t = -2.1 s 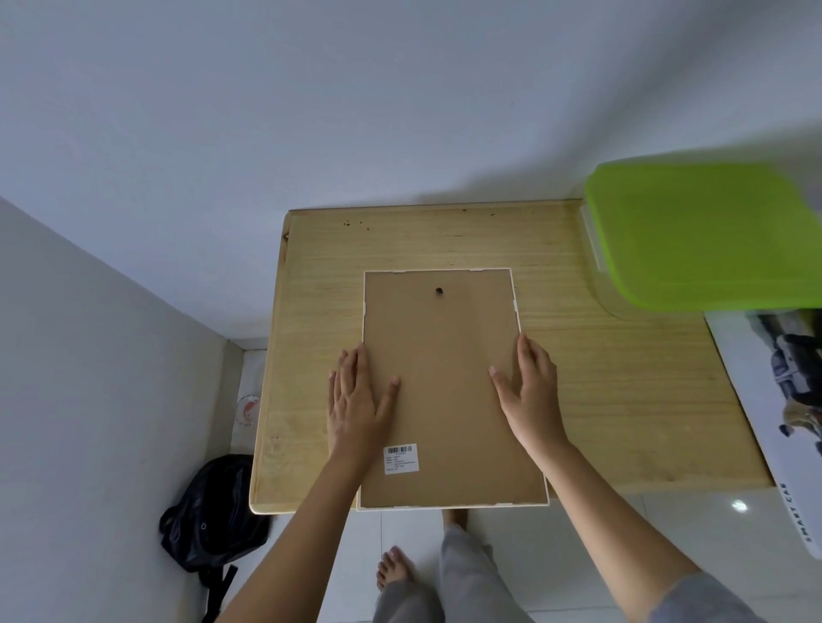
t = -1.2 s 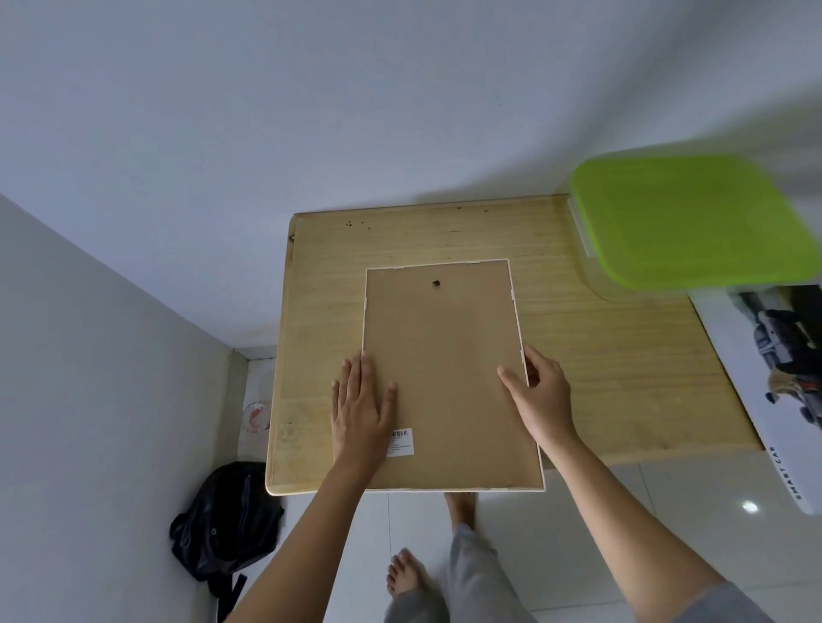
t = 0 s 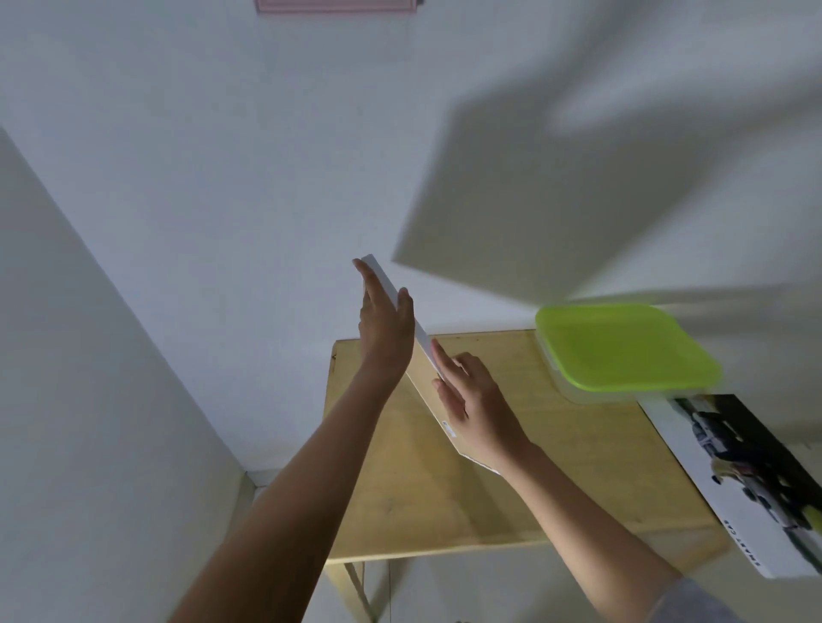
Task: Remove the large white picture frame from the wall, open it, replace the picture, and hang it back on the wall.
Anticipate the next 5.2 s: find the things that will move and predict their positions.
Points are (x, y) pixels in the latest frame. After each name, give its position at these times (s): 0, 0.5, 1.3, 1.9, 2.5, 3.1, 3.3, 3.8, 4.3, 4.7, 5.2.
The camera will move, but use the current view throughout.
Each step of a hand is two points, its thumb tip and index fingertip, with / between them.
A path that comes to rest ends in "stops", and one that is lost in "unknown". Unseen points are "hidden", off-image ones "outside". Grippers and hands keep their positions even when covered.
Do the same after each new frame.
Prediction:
large white picture frame: (421, 366) (383, 372) (539, 175) outside outside (553, 2) (551, 21) (552, 33) (547, 33) stops
left hand: (400, 290)/(353, 257) (301, 305)/(277, 280) (474, 74)/(449, 43) outside outside outside outside (512, 6)/outside (499, 9)/outside (492, 8)/outside (501, 21)/outside
right hand: (436, 379)/(433, 338) (427, 384)/(425, 358) (617, 168)/(626, 146) outside outside (629, 4)/outside (626, 21)/outside (630, 31)/outside (630, 34)/outside (622, 41)/(642, 4) (621, 54)/(637, 13)

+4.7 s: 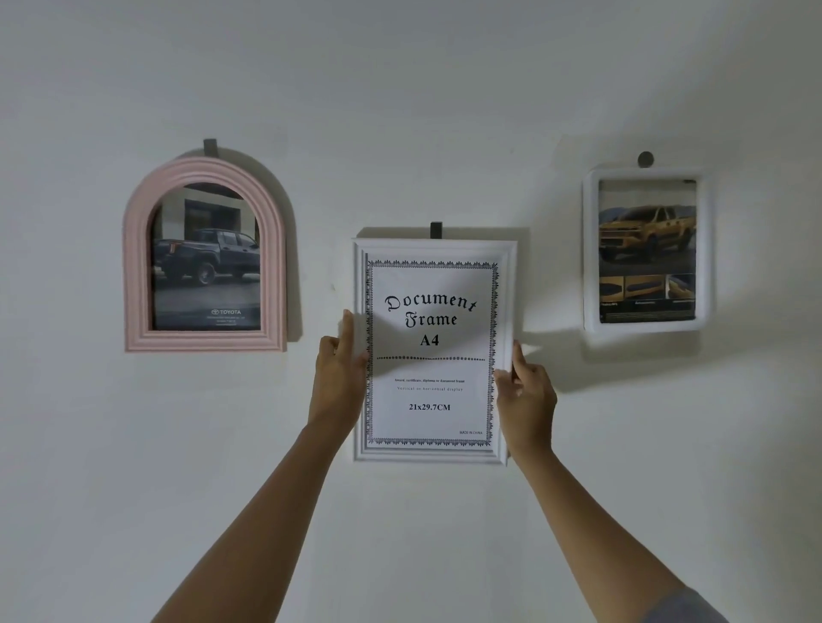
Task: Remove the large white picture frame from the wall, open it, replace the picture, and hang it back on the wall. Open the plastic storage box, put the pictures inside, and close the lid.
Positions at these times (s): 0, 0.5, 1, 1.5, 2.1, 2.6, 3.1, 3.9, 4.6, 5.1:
large white picture frame: (432, 355) (435, 353) (437, 353) (447, 433) stops
left hand: (362, 347)/(347, 306) (365, 360)/(348, 324) (366, 365)/(349, 329) (368, 418)/(355, 382) outside outside outside outside outside outside
right hand: (502, 372)/(514, 343) (504, 384)/(510, 351) (507, 387)/(510, 356) (534, 446)/(542, 419) outside outside outside outside outside outside

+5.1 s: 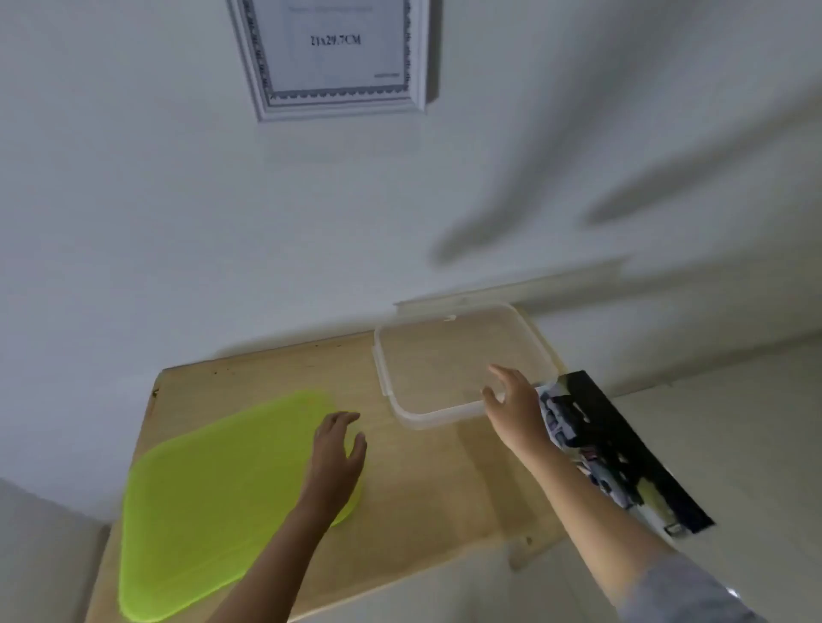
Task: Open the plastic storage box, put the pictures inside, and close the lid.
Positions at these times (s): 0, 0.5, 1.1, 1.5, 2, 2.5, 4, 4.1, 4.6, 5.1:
printed truck pictures: (610, 460) (593, 461) (617, 481) (626, 507) (624, 508) (612, 501) (602, 461) (595, 433) (481, 335) (467, 336)
left hand: (353, 438)/(349, 422) (559, 462)/(535, 433) (584, 483)/(553, 455) (573, 465)/(547, 434) (570, 462)/(539, 416) (551, 465)/(525, 417) (526, 457)/(502, 409) (516, 428)/(490, 381) (424, 341)/(395, 310) (417, 343)/(391, 321)
right hand: (479, 387)/(482, 365) (651, 460)/(651, 440) (670, 477)/(669, 463) (683, 492)/(668, 458) (663, 476)/(649, 440) (635, 457)/(621, 424) (651, 442)/(659, 403) (640, 413)/(650, 374) (526, 319)/(532, 288) (504, 322)/(510, 297)

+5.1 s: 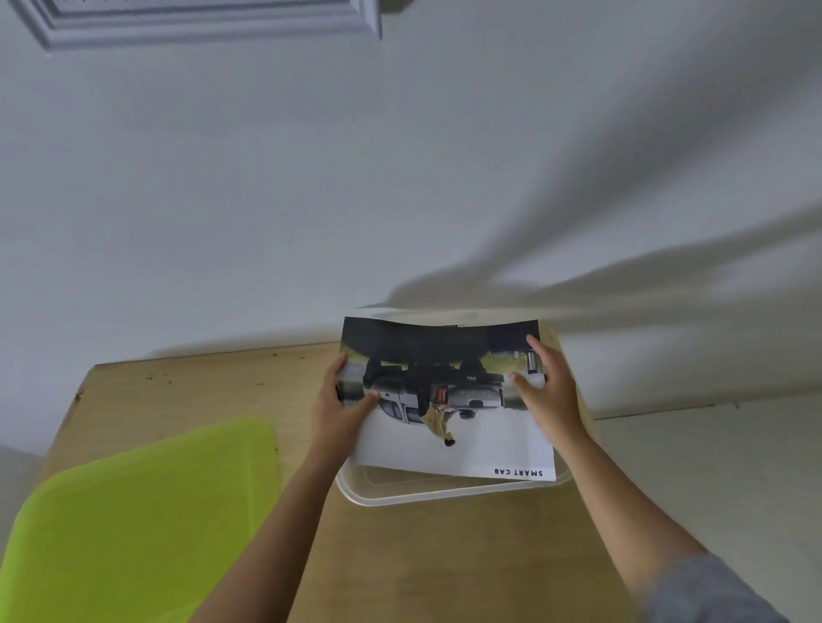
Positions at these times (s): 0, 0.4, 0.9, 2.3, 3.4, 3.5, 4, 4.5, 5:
green plastic lid: (141, 533) (141, 533) (141, 533) (141, 533) (197, 472) (264, 438) (449, 401) stops
printed truck pictures: (444, 399) (462, 403) (464, 418) (453, 404) stops
left hand: (378, 392)/(349, 353) (395, 401)/(361, 362) (392, 424)/(370, 395) (262, 423)/(249, 404) (116, 490)/(68, 464) (194, 443)/(149, 416) (387, 396)/(346, 365) stops
right hand: (508, 373)/(524, 335) (524, 373)/(541, 334) (523, 378)/(535, 337) (447, 392)/(453, 356) (279, 437)/(305, 390) (353, 404)/(379, 359) (523, 378)/(544, 350) (525, 380)/(543, 346) (525, 375)/(545, 342)

